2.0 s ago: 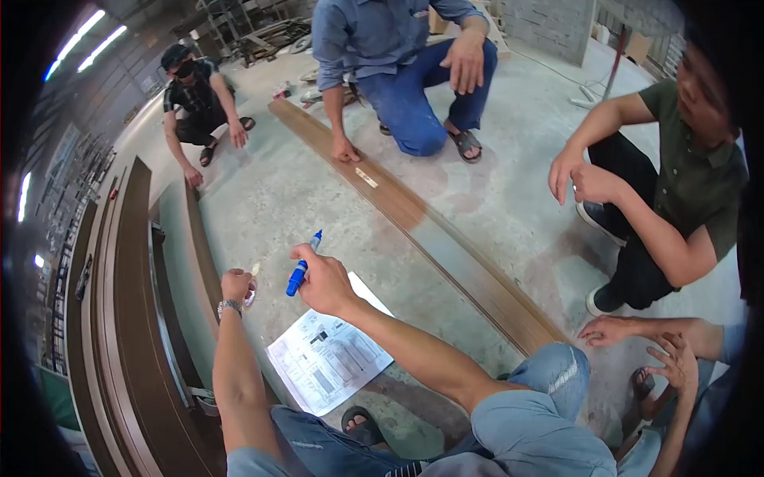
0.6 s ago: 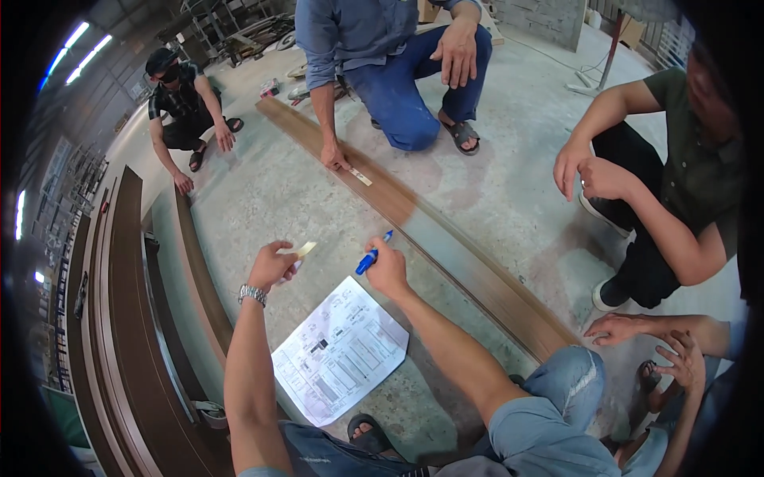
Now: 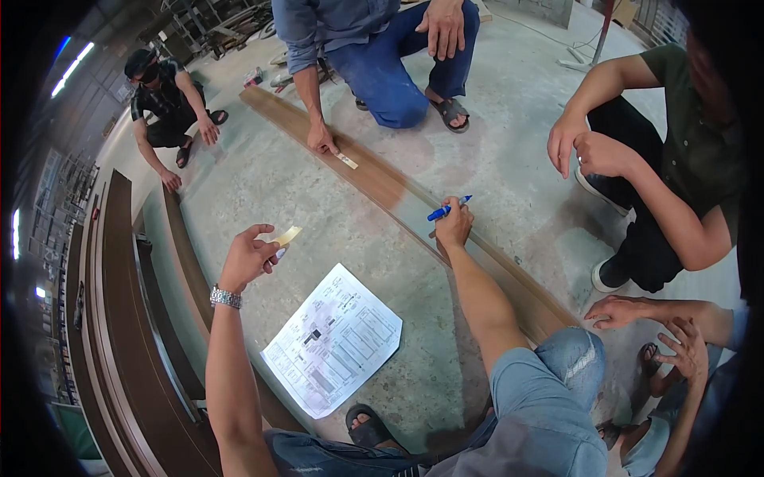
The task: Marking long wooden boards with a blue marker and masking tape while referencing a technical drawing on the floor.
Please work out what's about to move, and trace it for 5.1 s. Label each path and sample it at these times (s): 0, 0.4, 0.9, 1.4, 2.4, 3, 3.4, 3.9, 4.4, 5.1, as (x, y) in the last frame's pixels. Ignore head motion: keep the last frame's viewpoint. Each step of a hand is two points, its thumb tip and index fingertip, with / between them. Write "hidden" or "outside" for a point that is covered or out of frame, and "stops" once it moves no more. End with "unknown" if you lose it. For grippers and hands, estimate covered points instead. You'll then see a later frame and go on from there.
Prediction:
blue marker pen: (449, 209) (446, 206) (452, 219) (457, 216) (446, 223) (398, 231) (377, 236) (324, 284) (242, 268) (207, 300)
roll of masking tape: (278, 250) (278, 258) (283, 252) (278, 250) (290, 255) (311, 262) (323, 258) (306, 326) (242, 299) (211, 315)
long light-brown wooden board: (193, 280) (193, 280) (193, 280) (193, 280) (193, 280) (193, 280) (193, 280) (193, 280) (222, 346) (232, 357)
left hand: (277, 245)/(273, 232) (278, 253)/(275, 241) (290, 249)/(287, 233) (283, 248)/(280, 233) (297, 247)/(295, 234) (315, 263)/(315, 260) (327, 262)/(326, 256) (303, 324)/(299, 307) (290, 412)/(273, 417) (274, 420)/(265, 431)
right hand: (443, 216)/(448, 204) (440, 214)/(443, 201) (445, 226)/(451, 214) (454, 224)/(456, 213) (437, 226)/(446, 216) (385, 228)/(389, 225) (351, 242)/(359, 232) (317, 295)/(312, 284) (246, 272)/(234, 268) (219, 301)/(203, 303)

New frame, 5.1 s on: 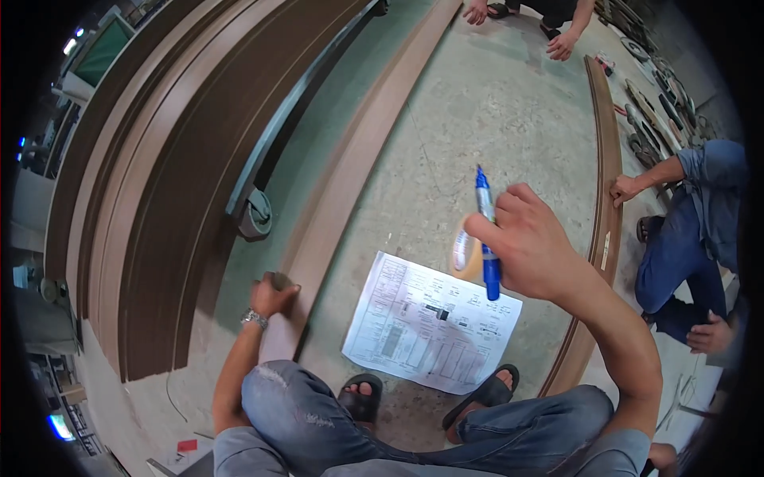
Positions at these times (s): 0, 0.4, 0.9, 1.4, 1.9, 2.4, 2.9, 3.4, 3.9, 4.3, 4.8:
blue marker pen: (487, 234) (469, 192) (355, 173) (334, 170) (356, 160) (345, 165) (356, 163) (361, 152) (355, 163) (359, 161) (362, 156)
roll of masking tape: (466, 248) (468, 244) (334, 204) (325, 196) (317, 195) (320, 208) (274, 229) stops
left hand: (298, 290)/(274, 277) (422, 258)/(407, 244) (356, 207)/(345, 205) (346, 202)/(337, 203) (345, 202)/(337, 206) (358, 207)/(352, 218) (313, 244)/(301, 235) (323, 251)/(309, 235) stops
right hand: (493, 254)/(485, 236) (437, 217)/(422, 191) (370, 185)/(364, 173) (359, 181)/(350, 173) (361, 177)/(372, 159) (352, 190)/(356, 165) (354, 179)/(367, 155) (370, 153)/(369, 153) (364, 179)/(366, 172) (365, 177)/(368, 171) (369, 174)/(371, 168)

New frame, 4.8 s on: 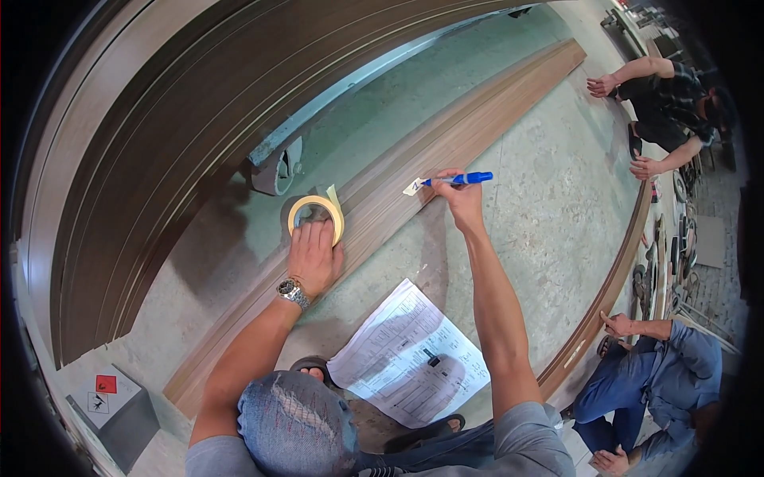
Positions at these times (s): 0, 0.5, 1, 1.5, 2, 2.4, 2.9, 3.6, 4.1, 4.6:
blue marker pen: (458, 179) (466, 274) (497, 434) (464, 395) (396, 401) (418, 399) (418, 399) (418, 399) (418, 399) (403, 382)
roll of masking tape: (315, 222) (316, 219) (351, 364) (392, 373) (381, 350) (384, 355) stops
long light-brown wooden board: (396, 188) (396, 188) (396, 188) (396, 188) (396, 188) (418, 191) (402, 177) (396, 163) (398, 183) (398, 183)
left hand: (339, 246)/(332, 223) (341, 244)/(333, 224) (332, 376)/(350, 372) (390, 372)/(389, 355) (408, 384)/(393, 377) (281, 317)/(269, 285) (298, 294)/(293, 264) (358, 199)/(377, 173) (391, 339)/(398, 328) (386, 388)/(367, 375)
right hand: (433, 185)/(438, 179) (425, 255)/(429, 244) (422, 353)/(439, 330) (425, 366)/(442, 369) (414, 372)/(430, 371) (477, 352)/(481, 339) (445, 360)/(447, 343) (442, 371)/(443, 353) (489, 359)/(493, 340) (425, 382)/(426, 376)

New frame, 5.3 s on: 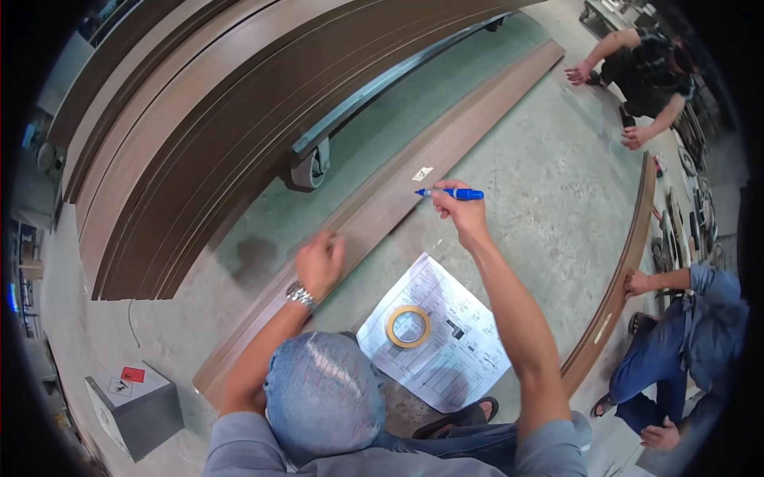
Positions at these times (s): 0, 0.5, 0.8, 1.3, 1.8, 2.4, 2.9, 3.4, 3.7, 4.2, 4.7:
blue marker pen: (451, 193) (424, 190) (426, 187) (429, 187) (606, 267) (577, 382) (585, 368) (584, 365) (576, 387) (483, 347) (445, 355)
left hand: (343, 243)/(336, 238) (332, 267)/(325, 257) (333, 266)/(326, 257) (330, 268)/(324, 257) (318, 260)/(313, 248) (450, 232)/(455, 219) (431, 268)/(433, 254) (432, 273)/(434, 260) (431, 277)/(432, 264) (485, 330)/(474, 324) (457, 346)/(462, 326)
right hand: (433, 193)/(434, 194) (409, 198)/(411, 193) (408, 197)/(412, 193) (414, 196)/(417, 192) (588, 256)/(586, 257) (576, 365)/(575, 368) (585, 351)/(583, 355) (582, 348)/(580, 352) (572, 367)/(572, 367) (460, 358)/(462, 366) (508, 384)/(516, 383)

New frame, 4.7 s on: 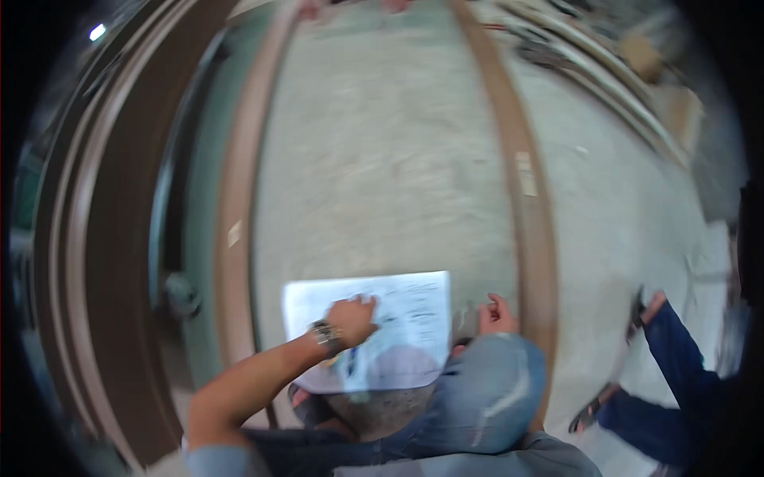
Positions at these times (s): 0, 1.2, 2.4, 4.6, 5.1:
left hand: (376, 326)/(369, 307) (531, 275)/(530, 290) (409, 324)/(406, 310) (422, 297)/(422, 286) (428, 283)/(429, 281)
right hand: (479, 309)/(490, 298) (510, 434)/(554, 411) (504, 412)/(540, 398) (514, 387)/(519, 384) (529, 399)/(534, 397)

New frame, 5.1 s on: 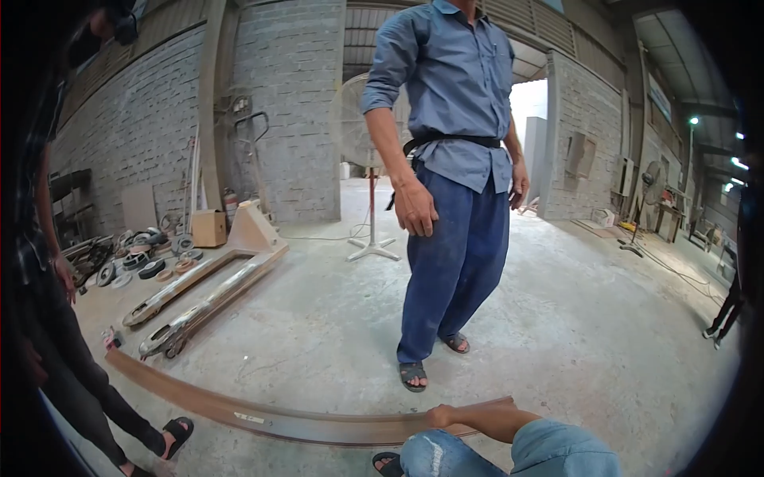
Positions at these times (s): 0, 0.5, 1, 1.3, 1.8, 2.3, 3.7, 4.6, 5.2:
long brown wooden board: (272, 423) (274, 432) (261, 419) (264, 415) (262, 416) (259, 417) (217, 380) (96, 220) (45, 182)
left hand: outside outside outside outside outside outside (258, 403)/(270, 416) unknown
right hand: (428, 428)/(429, 421) (459, 432)/(455, 421) (444, 442)/(426, 409) (445, 443)/(427, 411) (444, 442)/(426, 411) (449, 441)/(430, 412) (479, 367)/(440, 332) (295, 227)/(305, 232) (477, 382)/(462, 394)

